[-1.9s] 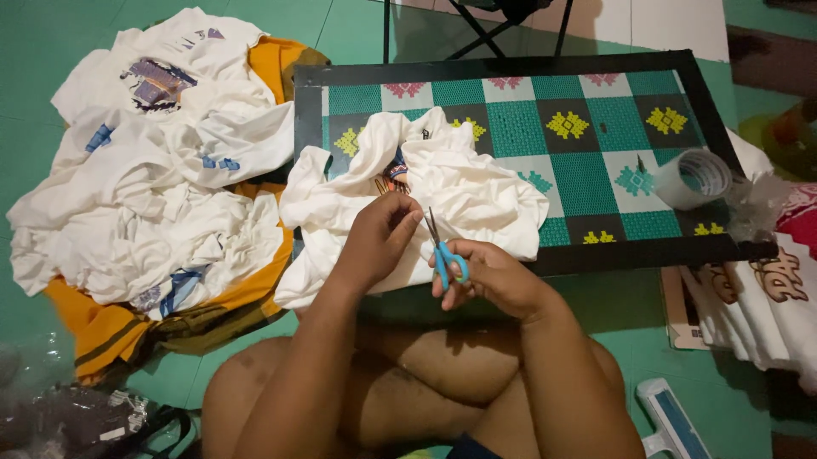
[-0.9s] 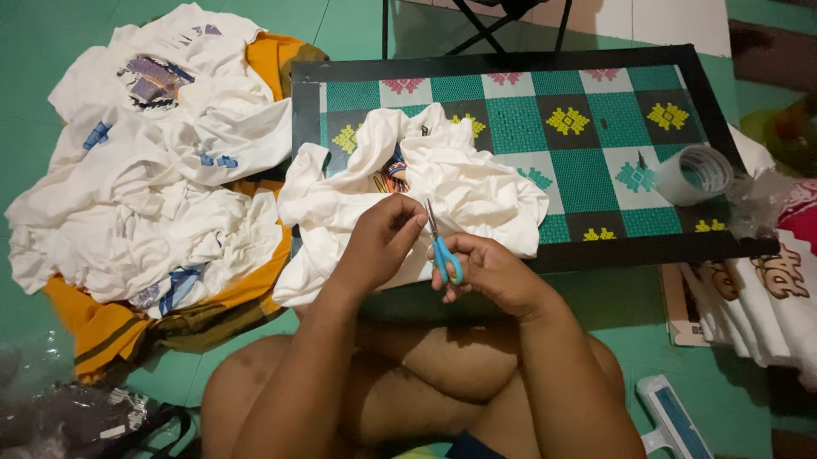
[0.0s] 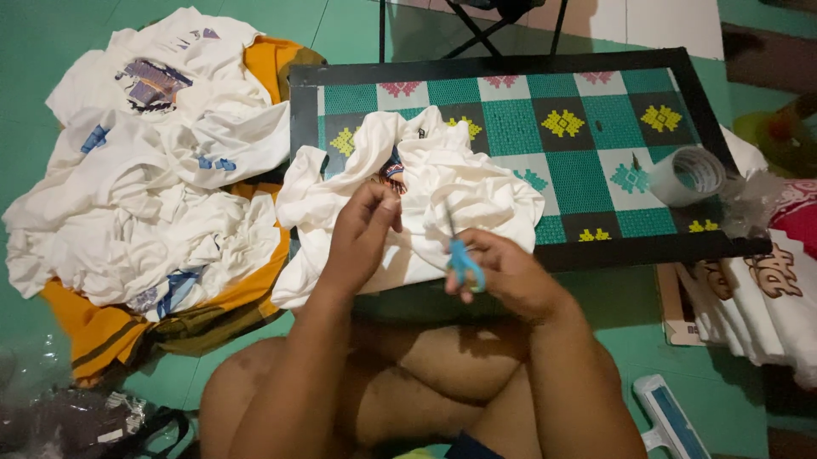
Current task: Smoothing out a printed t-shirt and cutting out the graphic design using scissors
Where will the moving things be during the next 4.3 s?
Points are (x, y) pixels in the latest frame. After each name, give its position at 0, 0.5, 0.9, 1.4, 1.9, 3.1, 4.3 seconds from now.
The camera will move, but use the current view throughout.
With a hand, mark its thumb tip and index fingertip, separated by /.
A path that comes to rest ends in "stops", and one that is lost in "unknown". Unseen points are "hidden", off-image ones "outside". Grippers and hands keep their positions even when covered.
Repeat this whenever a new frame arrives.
blue-handled scissors: (458, 250) (566, 189) (563, 189) stops
white t-shirt with colorful print: (411, 200) (411, 200) (412, 205) (409, 207) (392, 211) (405, 197) (402, 192)
left hand: (389, 197)/(397, 208) (499, 302)/(503, 287) (340, 218)/(343, 199) (331, 212)/(316, 193) (321, 209)/(313, 206) (299, 192)/(315, 190) (367, 227)/(340, 172)
right hand: (463, 274)/(445, 254) (569, 211)/(580, 190) (571, 203)/(578, 180) (570, 204)/(575, 199) (392, 239)/(387, 221) (447, 180)/(442, 184) (397, 224)/(407, 198)

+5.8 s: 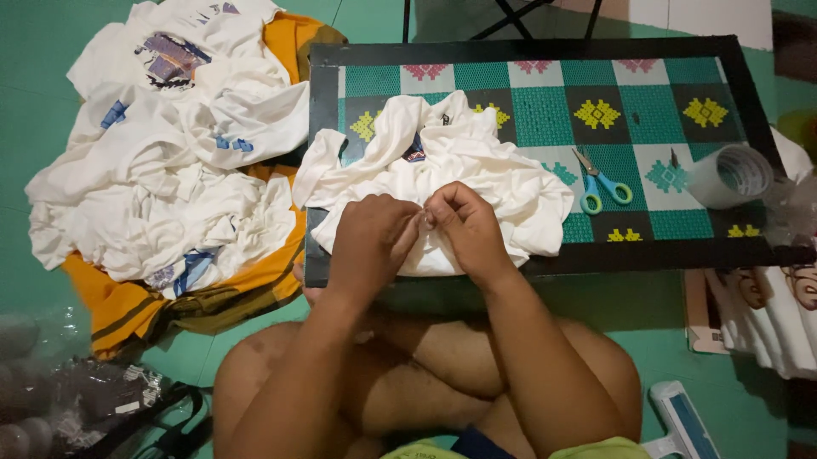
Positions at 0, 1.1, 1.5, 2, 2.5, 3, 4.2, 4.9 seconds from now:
blue-handled scissors: (596, 181) (596, 181) (596, 181) (596, 181) (596, 181) hidden (575, 157) (400, 251)
left hand: (419, 220)/(420, 213) (405, 212)/(404, 217) (410, 210)/(411, 215) (431, 214)/(422, 194) (430, 220)/(426, 216) (425, 220)/(423, 220) (401, 212)/(399, 210) (374, 199)/(378, 199)
right hand: (434, 200)/(432, 210) (401, 229)/(402, 227) (408, 225)/(409, 223) (429, 207)/(427, 205) (429, 204)/(429, 205) (559, 164)/(557, 163) (551, 184)/(565, 155) (415, 282)/(385, 254)

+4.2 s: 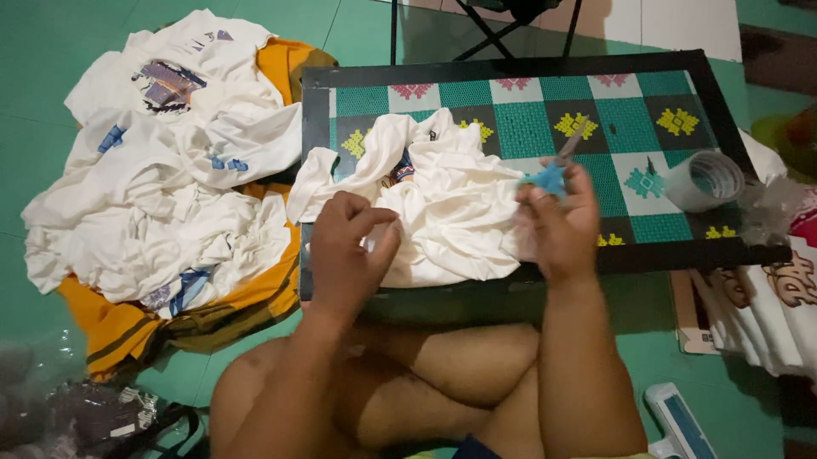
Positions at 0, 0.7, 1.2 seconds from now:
blue-handled scissors: (555, 166) (392, 258) (397, 254)
left hand: (393, 222)/(391, 220) (367, 211)/(370, 210) (371, 212)/(372, 214)
right hand: (535, 191)/(547, 164) (408, 288)/(379, 263) (416, 282)/(380, 268)

